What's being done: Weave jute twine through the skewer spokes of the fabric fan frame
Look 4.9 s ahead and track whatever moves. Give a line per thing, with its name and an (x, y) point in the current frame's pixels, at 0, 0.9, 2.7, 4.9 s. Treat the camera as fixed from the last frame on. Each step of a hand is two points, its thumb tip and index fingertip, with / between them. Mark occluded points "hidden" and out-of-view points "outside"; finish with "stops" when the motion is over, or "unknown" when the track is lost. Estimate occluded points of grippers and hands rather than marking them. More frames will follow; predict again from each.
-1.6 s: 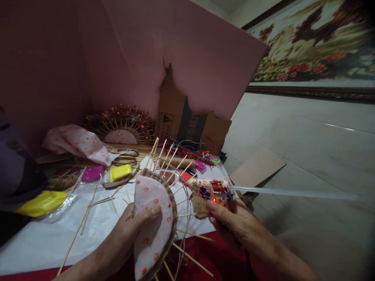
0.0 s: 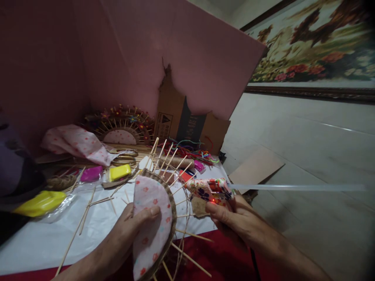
semicircular floral fabric fan frame with bare skewer spokes: (156, 223) (156, 223) (140, 202) hidden
flower-patterned hot glue gun: (213, 190) (218, 187) (222, 189) hidden
jute twine strand: (187, 212) (187, 212) (172, 200) (189, 199)
left hand: (163, 208)/(161, 220) (161, 208)/(161, 220) (143, 194)/(145, 192) unknown
right hand: (205, 202)/(225, 224) (212, 201)/(223, 223) (221, 195)/(220, 195) (191, 191)/(185, 195)

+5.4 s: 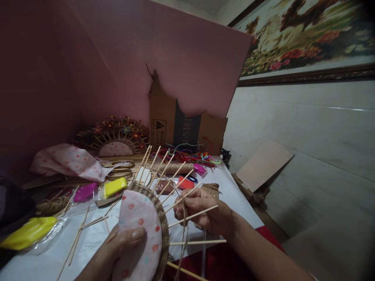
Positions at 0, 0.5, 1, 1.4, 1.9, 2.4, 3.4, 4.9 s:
semicircular floral fabric fan frame with bare skewer spokes: hidden hidden (134, 224) (140, 232) stops
jute twine strand: (185, 215) (179, 211) (168, 211) (174, 208) stops
right hand: (186, 201)/(179, 207) (183, 202)/(181, 207) (187, 187)/(189, 196) (183, 191)/(180, 194) (176, 193)/(175, 199) (175, 190)/(177, 198) (176, 193)/(174, 197) (176, 195)/(176, 199)

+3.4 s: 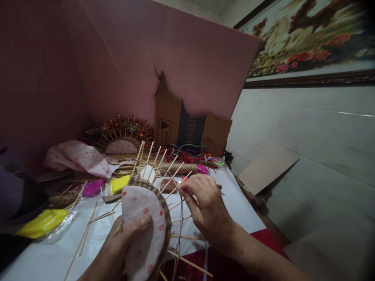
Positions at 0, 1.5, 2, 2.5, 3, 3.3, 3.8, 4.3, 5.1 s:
semicircular floral fabric fan frame with bare skewer spokes: (149, 228) (150, 228) (150, 229) (150, 229) (149, 229) (149, 229) (148, 228) (138, 215) (121, 193)
jute twine strand: (182, 206) (182, 207) (182, 208) (182, 207) (181, 208) (182, 208) (182, 209) (171, 221) (170, 231)
left hand: (156, 217)/(155, 223) (155, 218)/(155, 224) (155, 218)/(155, 224) (154, 218)/(155, 225) (154, 218)/(155, 224) (155, 218)/(154, 225) (152, 218)/(153, 226) (143, 206)/(145, 207) (133, 197)/(135, 186)
right hand: (182, 192)/(180, 196) (182, 193)/(182, 198) (182, 194)/(183, 198) (188, 193)/(180, 190) (190, 198)/(178, 192) (190, 199)/(178, 192) (197, 193)/(192, 189) (208, 213)/(201, 212) (199, 205)/(176, 211)

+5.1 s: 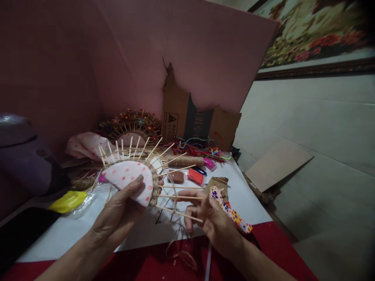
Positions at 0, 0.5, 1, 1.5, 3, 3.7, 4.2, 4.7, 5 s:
semicircular floral fabric fan frame with bare skewer spokes: (132, 178) (128, 176) (130, 178) (132, 180) (153, 191) (154, 192) (155, 193) (157, 195) (153, 192)
jute twine strand: (177, 212) (180, 206) (177, 210) (173, 209) (183, 197) (184, 201) (184, 201) (186, 199) (183, 192)
left hand: (143, 182)/(145, 173) (143, 183)/(146, 178) (148, 191)/(151, 185) (149, 199)/(140, 210) (167, 214)/(175, 218) (168, 215)/(174, 216) (167, 217)/(174, 212) (169, 219)/(175, 218) (168, 211)/(174, 213)
right hand: (205, 191)/(183, 196) (188, 204)/(189, 216) (181, 212)/(185, 223) (173, 228)/(176, 237) (177, 218)/(180, 188) (183, 188)/(182, 181) (181, 191)/(178, 175) (178, 193)/(179, 170) (191, 193)/(184, 176)

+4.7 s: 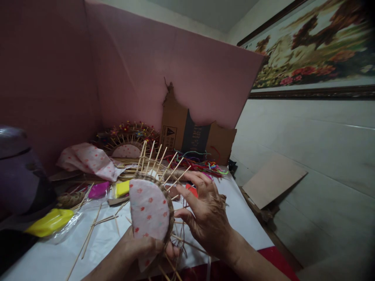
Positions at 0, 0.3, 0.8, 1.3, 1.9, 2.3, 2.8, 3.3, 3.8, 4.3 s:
semicircular floral fabric fan frame with bare skewer spokes: (152, 215) (149, 213) (150, 212) (151, 212) (150, 212) (149, 209) (147, 207) (147, 208) (146, 208) (140, 201)
jute twine strand: (183, 222) (180, 213) (180, 219) (181, 218) (182, 220) (182, 221) (179, 226) (179, 223) (181, 222) (175, 222)
left hand: (164, 246)/(171, 245) (164, 236)/(170, 238) (164, 236)/(173, 238) (164, 238)/(174, 230) (165, 238)/(174, 242) (162, 235)/(173, 241) (160, 230)/(173, 238) (159, 230)/(172, 240) (160, 227)/(171, 238) (152, 218)/(160, 218)
right hand: (175, 215)/(177, 188) (189, 216)/(182, 195) (184, 235)/(179, 211) (179, 227)/(178, 197) (180, 238)/(181, 210) (180, 243)/(179, 215) (179, 273)/(174, 237) (183, 270)/(178, 233) (203, 234)/(187, 213) (218, 187)/(196, 194)

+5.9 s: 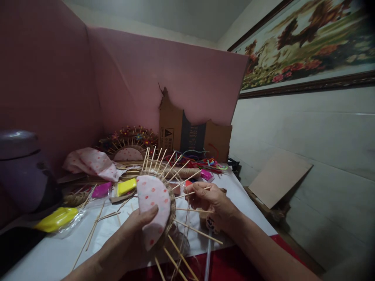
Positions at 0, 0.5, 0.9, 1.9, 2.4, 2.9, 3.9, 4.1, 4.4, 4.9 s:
semicircular floral fabric fan frame with bare skewer spokes: (157, 206) (159, 239) (160, 240) stops
jute twine strand: (189, 208) (191, 224) (190, 220) stops
left hand: (160, 204)/(171, 208) (157, 194)/(167, 187) (168, 191)/(177, 192) (169, 186)/(172, 192) (167, 188)/(172, 190) (167, 188)/(171, 191) (165, 194)/(175, 194) (166, 195)/(175, 195) (173, 194)/(178, 195) (176, 192)/(179, 195)
right hand: (193, 186)/(186, 193) (188, 199)/(185, 206) (188, 200)/(185, 207) (188, 200)/(184, 205) (187, 202)/(183, 208) (187, 200)/(183, 206) (189, 199)/(184, 196) stops

